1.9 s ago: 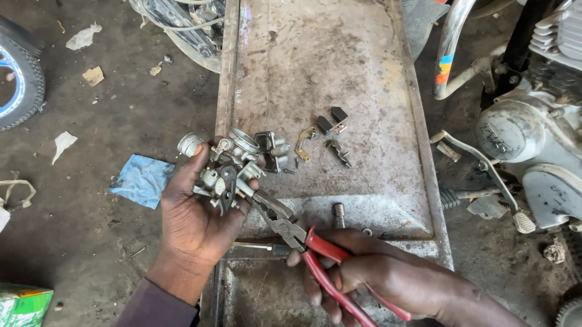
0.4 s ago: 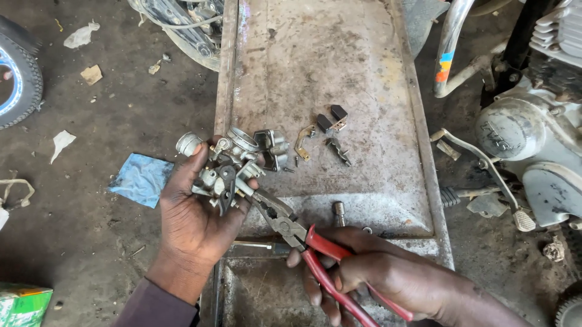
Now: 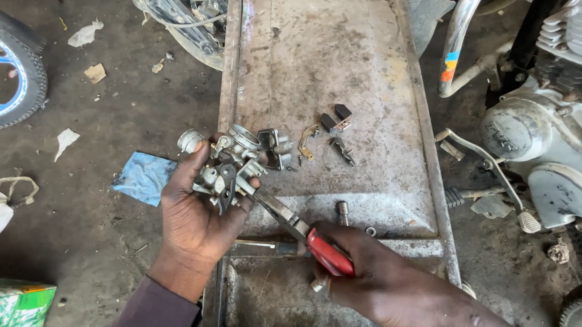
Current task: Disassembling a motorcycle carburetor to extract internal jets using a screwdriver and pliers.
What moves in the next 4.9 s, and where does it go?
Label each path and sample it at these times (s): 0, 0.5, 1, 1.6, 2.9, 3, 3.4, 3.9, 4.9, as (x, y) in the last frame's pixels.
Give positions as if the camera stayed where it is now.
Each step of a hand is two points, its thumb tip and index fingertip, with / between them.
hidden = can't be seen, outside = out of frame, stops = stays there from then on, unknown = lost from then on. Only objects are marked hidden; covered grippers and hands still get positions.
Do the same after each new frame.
silver metal carburetor body: (224, 165) (227, 166) (229, 166) (227, 163) (231, 160) stops
left hand: (205, 145)/(221, 141) (211, 146)/(230, 139) (211, 148)/(227, 140) (202, 142)/(211, 143) (215, 146)/(228, 139) (216, 147)/(227, 142) (214, 145)/(223, 146) (217, 146)/(223, 142) (218, 147)/(224, 141)
right hand: (327, 290)/(305, 273) (352, 286)/(296, 267) (342, 291)/(298, 264) (336, 286)/(298, 242) (316, 272)/(306, 233) (325, 273)/(312, 277) (329, 270)/(309, 255) (337, 280)/(295, 262) (333, 274)/(314, 276)

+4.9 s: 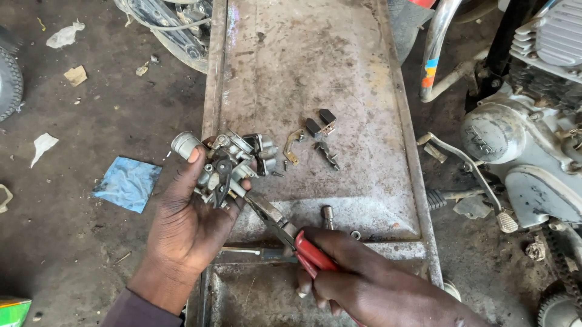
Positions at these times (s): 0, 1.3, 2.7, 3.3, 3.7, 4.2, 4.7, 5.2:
left hand: (200, 153)/(207, 146) (194, 151)/(209, 148) (201, 152)/(214, 146) (203, 153)/(219, 145) (200, 148)/(226, 142) (201, 150)/(230, 145) (202, 150)/(216, 141) (205, 152)/(210, 146)
right hand: (317, 279)/(298, 283) (319, 281)/(295, 258) (339, 282)/(279, 268) (320, 285)/(298, 287) (336, 279)/(273, 270) (335, 282)/(273, 268) (315, 275)/(298, 244) (328, 286)/(297, 289)

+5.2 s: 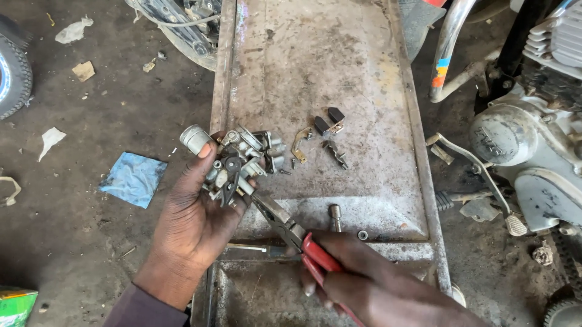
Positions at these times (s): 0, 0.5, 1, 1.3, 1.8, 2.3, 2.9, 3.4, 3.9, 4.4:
right hand: (335, 286)/(304, 288) (340, 288)/(279, 267) (316, 285)/(305, 286) (348, 285)/(279, 271) (329, 293)/(290, 272) (330, 285)/(304, 282) (321, 303)/(283, 272) (332, 304)/(302, 295) (325, 280)/(295, 257) (349, 298)/(278, 267)

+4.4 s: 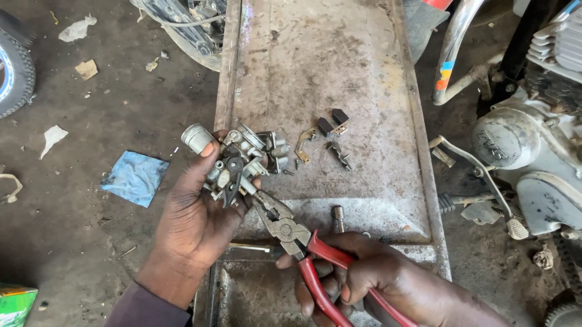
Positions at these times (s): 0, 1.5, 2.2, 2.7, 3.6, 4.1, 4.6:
right hand: (353, 299)/(281, 267) (345, 291)/(282, 261) (354, 285)/(302, 273) (342, 291)/(306, 283) (333, 296)/(308, 293) (366, 295)/(288, 269) (337, 290)/(306, 283)

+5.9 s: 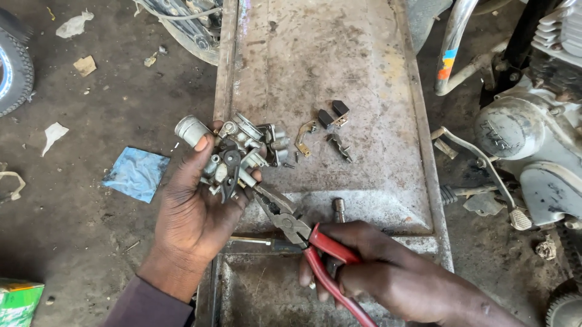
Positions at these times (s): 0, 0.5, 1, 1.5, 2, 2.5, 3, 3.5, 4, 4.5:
right hand: (348, 293)/(304, 282) (364, 291)/(284, 262) (349, 300)/(300, 289) (354, 298)/(286, 263) (351, 294)/(308, 280) (364, 289)/(291, 263) (341, 291)/(303, 281) (363, 293)/(290, 267) (344, 289)/(308, 275) (373, 293)/(288, 262)

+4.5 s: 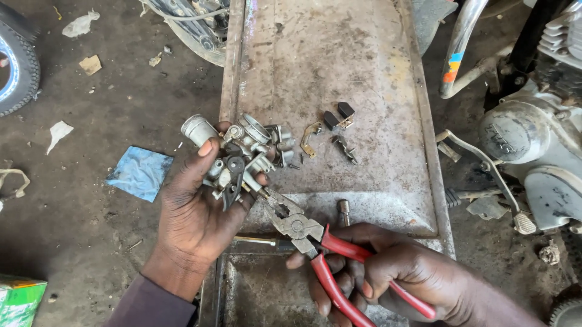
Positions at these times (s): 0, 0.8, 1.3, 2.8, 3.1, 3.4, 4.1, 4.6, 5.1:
right hand: (377, 295)/(292, 264) (375, 284)/(292, 255) (336, 272)/(303, 251) (365, 293)/(289, 258) (341, 284)/(289, 254) (343, 276)/(315, 257) (338, 286)/(298, 262) (361, 295)/(321, 280) (373, 290)/(305, 272)

